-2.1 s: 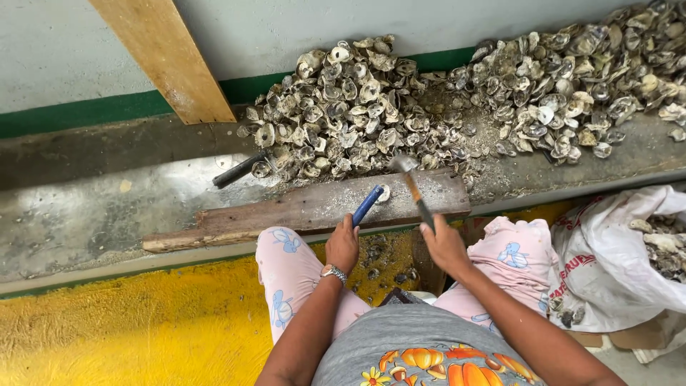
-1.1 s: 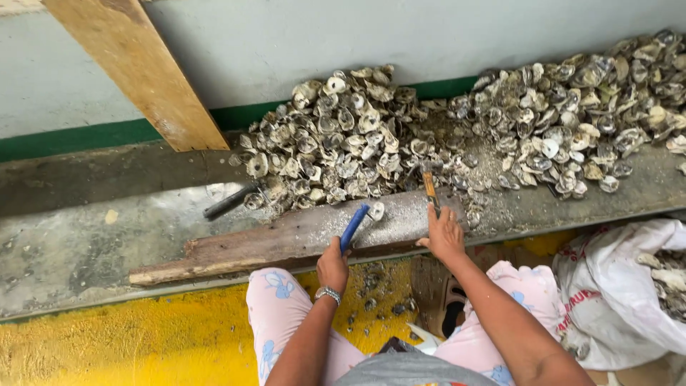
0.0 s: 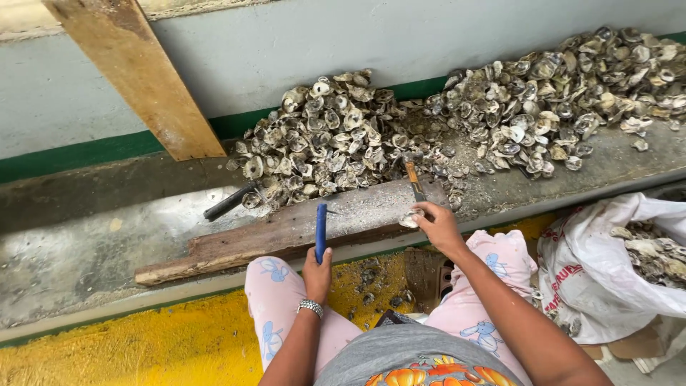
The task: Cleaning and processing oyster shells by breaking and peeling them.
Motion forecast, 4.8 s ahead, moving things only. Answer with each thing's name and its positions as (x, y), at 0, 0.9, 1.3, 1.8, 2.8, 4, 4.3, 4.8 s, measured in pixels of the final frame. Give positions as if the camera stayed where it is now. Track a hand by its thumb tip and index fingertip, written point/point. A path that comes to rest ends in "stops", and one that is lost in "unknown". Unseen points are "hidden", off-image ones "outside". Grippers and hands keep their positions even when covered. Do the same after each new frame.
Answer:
blue-handled spike tool: (320, 232) (361, 234) (342, 223) (385, 230) (322, 227) (331, 223) (335, 220) (349, 229)
white oyster shell: (409, 220) (393, 225) (419, 212) (409, 227) hidden hidden hidden hidden
white oyster shell: hidden hidden hidden hidden hidden (390, 141) (369, 210) (367, 216)
left hand: (329, 249)/(325, 254) (351, 253)/(342, 237) (342, 246)/(331, 232) (371, 254)/(365, 236) (327, 245)/(323, 244) (335, 239)/(329, 238) (339, 238)/(330, 233) (346, 246)/(337, 238)
right hand: (413, 217)/(410, 207) (399, 218)/(398, 212) (415, 213)/(408, 212) (406, 224)/(401, 223) (482, 189)/(477, 186) (397, 143)/(397, 141) (379, 209)/(378, 204) (425, 210)/(437, 205)

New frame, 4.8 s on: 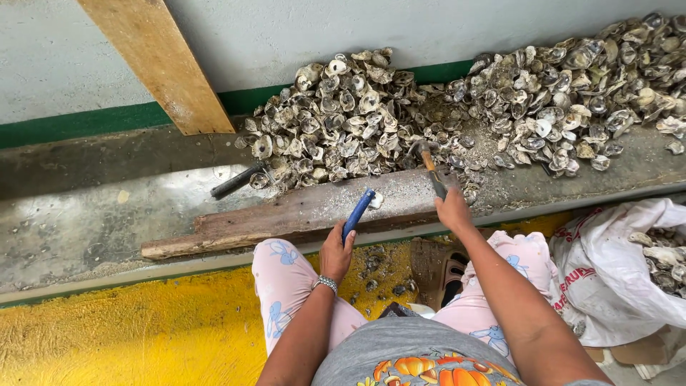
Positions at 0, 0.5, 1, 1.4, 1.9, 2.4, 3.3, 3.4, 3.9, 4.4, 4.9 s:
hammer with orange and black handle: (435, 180) (433, 199) (407, 220) (416, 217) (437, 187) stops
blue-handled spike tool: (357, 214) (362, 215) (363, 215) (364, 215) (366, 217) (372, 219) (328, 205) (326, 206) (329, 209) (333, 207) (336, 207)
white oyster shell: (375, 199) (375, 199) (375, 199) (375, 199) (386, 204) (397, 209) hidden hidden hidden hidden hidden
small brownish oyster shell: hidden hidden hidden hidden hidden hidden hidden hidden hidden (413, 140) (407, 172)
left hand: (353, 231)/(344, 222) (356, 232)/(346, 221) (355, 235)/(348, 223) (355, 234)/(347, 220) (359, 235)/(352, 224) (362, 238)/(356, 223) (332, 222)/(326, 217) (332, 223)/(327, 219) (333, 225)/(326, 221) stops
right hand: (435, 198)/(448, 194) (436, 234)/(435, 233) (417, 249)/(423, 245) (420, 248)/(425, 241) (439, 208)/(448, 204) (397, 202)/(393, 201) (663, 224)/(655, 223) (643, 238)/(637, 239) (474, 163)/(470, 164) (410, 146)/(422, 129) (404, 180)/(403, 173)

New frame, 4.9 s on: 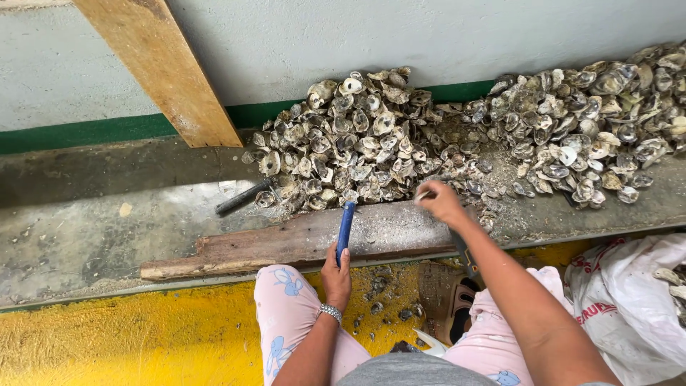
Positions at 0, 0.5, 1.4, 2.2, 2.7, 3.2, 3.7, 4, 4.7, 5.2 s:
hammer with orange and black handle: (456, 234) (447, 220) (446, 248) (444, 226) (436, 230) stops
blue-handled spike tool: (345, 231) (359, 236) (381, 232) (380, 238) (392, 259) (390, 251) (369, 240) (367, 239) (323, 231) (332, 228)
small brownish oyster shell: (421, 199) (390, 224) (390, 224) (399, 229) (415, 255) (413, 251) (418, 236) (441, 239) hidden hidden
left hand: (346, 249)/(339, 242) (356, 254)/(348, 244) (373, 252)/(365, 239) (374, 257)/(368, 243) (380, 273)/(379, 260) (375, 267)/(374, 256) (356, 258)/(355, 247) (360, 258)/(357, 246) (322, 247)/(329, 246) (330, 247)/(334, 245)
right hand: (418, 206)/(417, 198) (434, 229)/(433, 214) (442, 274)/(441, 268) (447, 243)/(458, 234) (414, 245)/(410, 251) (415, 242)/(411, 240) (424, 240)/(421, 230) (443, 238)/(441, 229) (537, 235)/(536, 233) (405, 171)/(402, 164)

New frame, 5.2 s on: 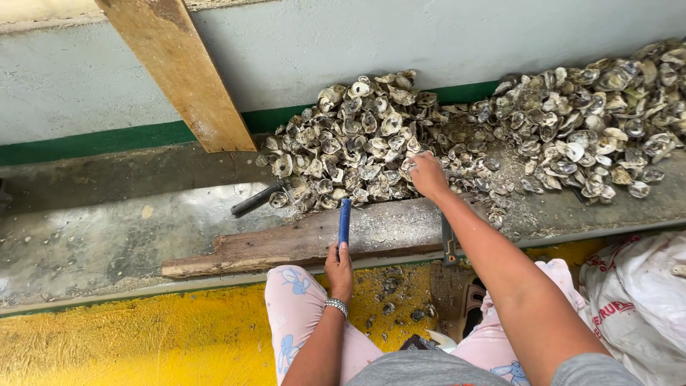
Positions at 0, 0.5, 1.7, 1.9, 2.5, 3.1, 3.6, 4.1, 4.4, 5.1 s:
blue-handled spike tool: (344, 225) (342, 224) (377, 231) (378, 232) (372, 230) (350, 226) stops
gray oyster shell: (409, 165) (403, 168) (393, 231) (393, 231) (393, 231) (396, 225) (551, 241) hidden hidden hidden
left hand: (343, 243)/(346, 241) (341, 242)/(344, 240) (370, 247)/(363, 239) (371, 247)/(364, 239) (368, 247)/(363, 241) (349, 242)/(345, 239) stops
right hand: (413, 168)/(410, 162) (402, 162)/(400, 156) (451, 233)/(451, 237) (455, 254)/(444, 249) (447, 240)/(450, 238) (396, 222)/(406, 214) (559, 233)/(557, 228) (580, 238)/(582, 236) (460, 186)/(455, 186) (428, 149)/(426, 149)

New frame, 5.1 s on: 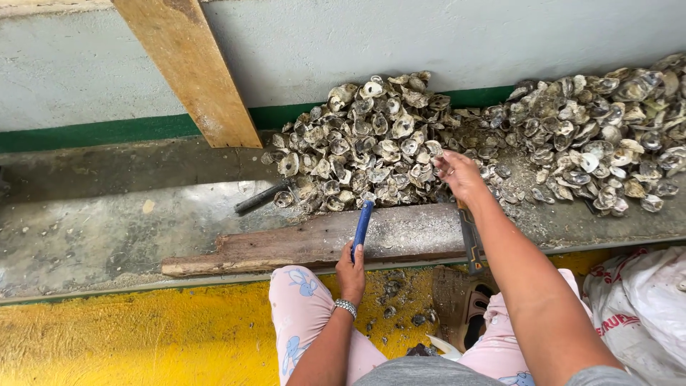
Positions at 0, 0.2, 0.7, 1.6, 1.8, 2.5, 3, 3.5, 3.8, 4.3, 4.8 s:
hammer with orange and black handle: (466, 225) (466, 225) (466, 225) (474, 223) (478, 223) (438, 264) (440, 260) (436, 264) (440, 254) (468, 223) (474, 229)
blue-handled spike tool: (362, 227) (363, 229) (370, 237) (379, 244) (386, 245) (386, 240) (390, 238) (392, 240) (390, 240) (393, 245) (379, 234)
gray-brown oyster shell: (437, 160) (444, 168) (425, 227) (408, 242) (408, 242) (408, 242) (408, 242) (408, 242) (408, 242) (413, 244) (429, 236)
left hand: (359, 245)/(355, 242) (360, 247)/(355, 243) (365, 253)/(359, 249) (371, 261)/(365, 256) (377, 260)/(370, 255) (378, 257)/(371, 250) (381, 257)/(372, 246) (381, 258)/(375, 249) (380, 258)/(373, 248) (383, 264)/(377, 252) (372, 256)/(367, 245)
right hand: (443, 153)/(440, 153) (451, 163)/(446, 166) (427, 228)/(428, 223) (466, 242)/(479, 227) (469, 246)/(472, 235) (449, 296)/(451, 266) (449, 293)/(451, 261) (447, 298)/(447, 262) (450, 288)/(451, 256) (462, 241)/(472, 221) (429, 239)/(429, 228)

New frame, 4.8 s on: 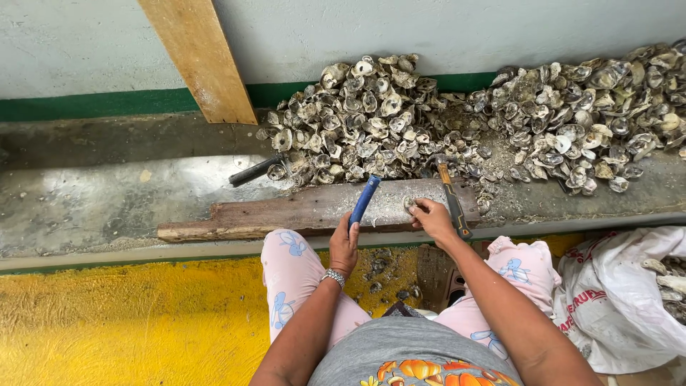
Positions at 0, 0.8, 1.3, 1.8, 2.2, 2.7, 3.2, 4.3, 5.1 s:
blue-handled spike tool: (363, 202) (381, 208) (391, 215) (387, 210) (350, 206) (345, 202) (348, 199) stops
gray-brown oyster shell: (412, 206) (441, 239) (398, 240) (398, 232) (538, 218) hidden hidden hidden hidden
pale oyster shell: hidden hidden hidden hidden hidden hidden (413, 135) (421, 153) hidden
left hand: (356, 221)/(352, 212) (390, 235)/(388, 235) (391, 242)/(390, 241) (395, 237)/(392, 231) (359, 228)/(355, 232) (348, 220)/(351, 231) (347, 219)/(350, 222) stops
right hand: (411, 209)/(412, 201) (451, 243)/(444, 236) (404, 240)/(404, 239) (406, 234)/(403, 227) (549, 222)/(552, 213) (516, 205)/(518, 199) (418, 157)/(411, 140) (417, 155)/(419, 149) (513, 203)/(519, 193)

